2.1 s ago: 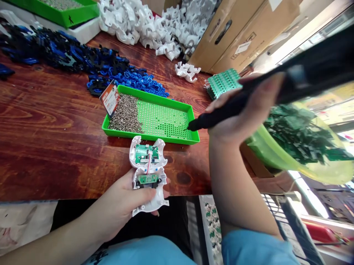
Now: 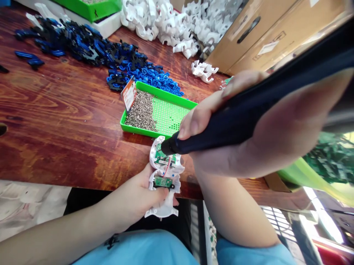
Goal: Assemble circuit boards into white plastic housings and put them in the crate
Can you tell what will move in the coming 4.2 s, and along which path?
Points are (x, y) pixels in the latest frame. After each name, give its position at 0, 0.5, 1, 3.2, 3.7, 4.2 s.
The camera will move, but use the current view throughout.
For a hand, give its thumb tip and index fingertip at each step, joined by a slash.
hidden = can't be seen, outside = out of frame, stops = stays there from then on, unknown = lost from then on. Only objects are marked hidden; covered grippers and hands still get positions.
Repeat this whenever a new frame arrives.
black electric screwdriver: hidden hidden (267, 50) (271, 186) (277, 120) (283, 70)
left hand: (180, 188)/(174, 170) (180, 187)/(174, 169) (175, 196)/(175, 171) (173, 195)/(176, 178) (176, 195)/(181, 177) (173, 194)/(175, 178)

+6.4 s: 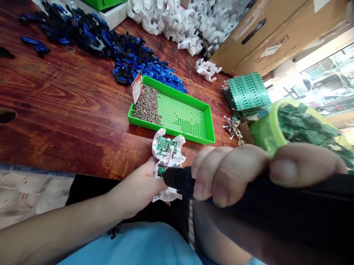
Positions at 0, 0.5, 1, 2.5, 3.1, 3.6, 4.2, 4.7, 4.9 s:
black electric screwdriver: (282, 202) (313, 198) (334, 196) stops
white housing with two wired circuit boards: (168, 163) (166, 176) (179, 209) (182, 216) (182, 219) (185, 217) (190, 233) (188, 239) (189, 244)
left hand: (185, 176)/(184, 151) (177, 194)/(175, 170) (185, 231)/(190, 200) (174, 236)/(193, 210) (160, 228)/(183, 211) (162, 233)/(186, 223) (161, 238)/(196, 224) (160, 243)/(193, 232) (162, 245)/(197, 232)

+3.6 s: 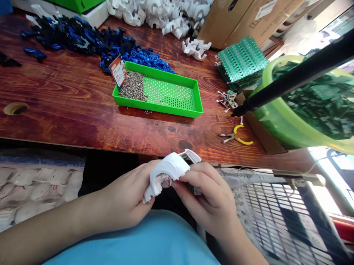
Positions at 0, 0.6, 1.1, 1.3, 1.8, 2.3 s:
white housing with two wired circuit boards: (169, 172) (174, 184) (173, 188) (173, 192) (170, 186) (174, 185)
left hand: (153, 189)/(172, 178) (153, 194)/(179, 177) (151, 196)/(176, 182) (152, 198)/(178, 181) (153, 194)/(177, 177) (159, 198)/(177, 172)
right hand: (179, 183)/(175, 181) (165, 205)/(168, 168) (161, 193)/(167, 173) (161, 191)/(164, 174) (159, 206)/(163, 169) (155, 210)/(176, 150)

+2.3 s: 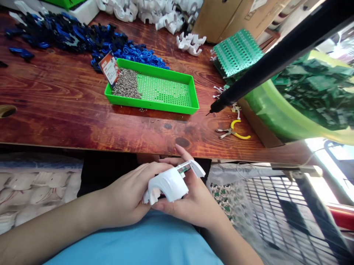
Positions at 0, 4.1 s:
white housing with two wired circuit boards: (171, 182) (227, 235)
right hand: (152, 208)/(173, 147) (220, 225)/(221, 229)

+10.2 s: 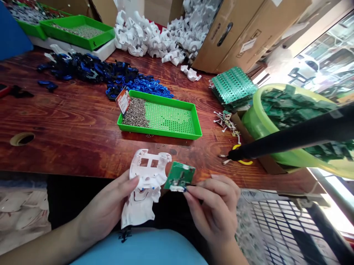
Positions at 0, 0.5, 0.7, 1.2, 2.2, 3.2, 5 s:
white plastic housing: (145, 185) (154, 195) (152, 197) (150, 207) (127, 168) (154, 161) (156, 161)
green circuit board: (180, 177) (159, 176) (155, 182) (154, 186) (133, 149) (154, 146) (154, 147)
left hand: (139, 176)/(150, 164) (154, 193)/(162, 175) (158, 191)/(162, 173) (157, 191)/(154, 174) (140, 154)/(136, 142) (148, 142)/(143, 131) (147, 167)/(164, 163)
right hand: (189, 186)/(187, 187) (172, 189)/(169, 187) (164, 191)/(163, 188) (167, 192)/(169, 175) (175, 130)/(178, 122) (206, 128)/(212, 125) (204, 118)/(212, 113)

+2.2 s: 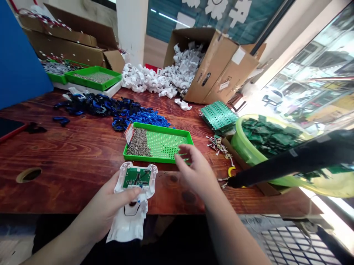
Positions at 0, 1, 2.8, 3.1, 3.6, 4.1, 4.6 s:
white plastic housing: (133, 200) (158, 190) stops
green circuit board: (138, 178) (156, 174) stops
small blue plastic button piece: hidden hidden hidden (159, 185) (160, 196) stops
left hand: (147, 185)/(141, 171) (151, 171)/(146, 159) (156, 199)/(171, 194) (165, 188)/(159, 183) (166, 199)/(162, 193) (163, 196)/(162, 194) (162, 193)/(160, 193)
right hand: (176, 158)/(177, 150) (202, 152)/(207, 149) (200, 144)/(206, 139) (198, 145)/(204, 140) (196, 144)/(202, 139) stops

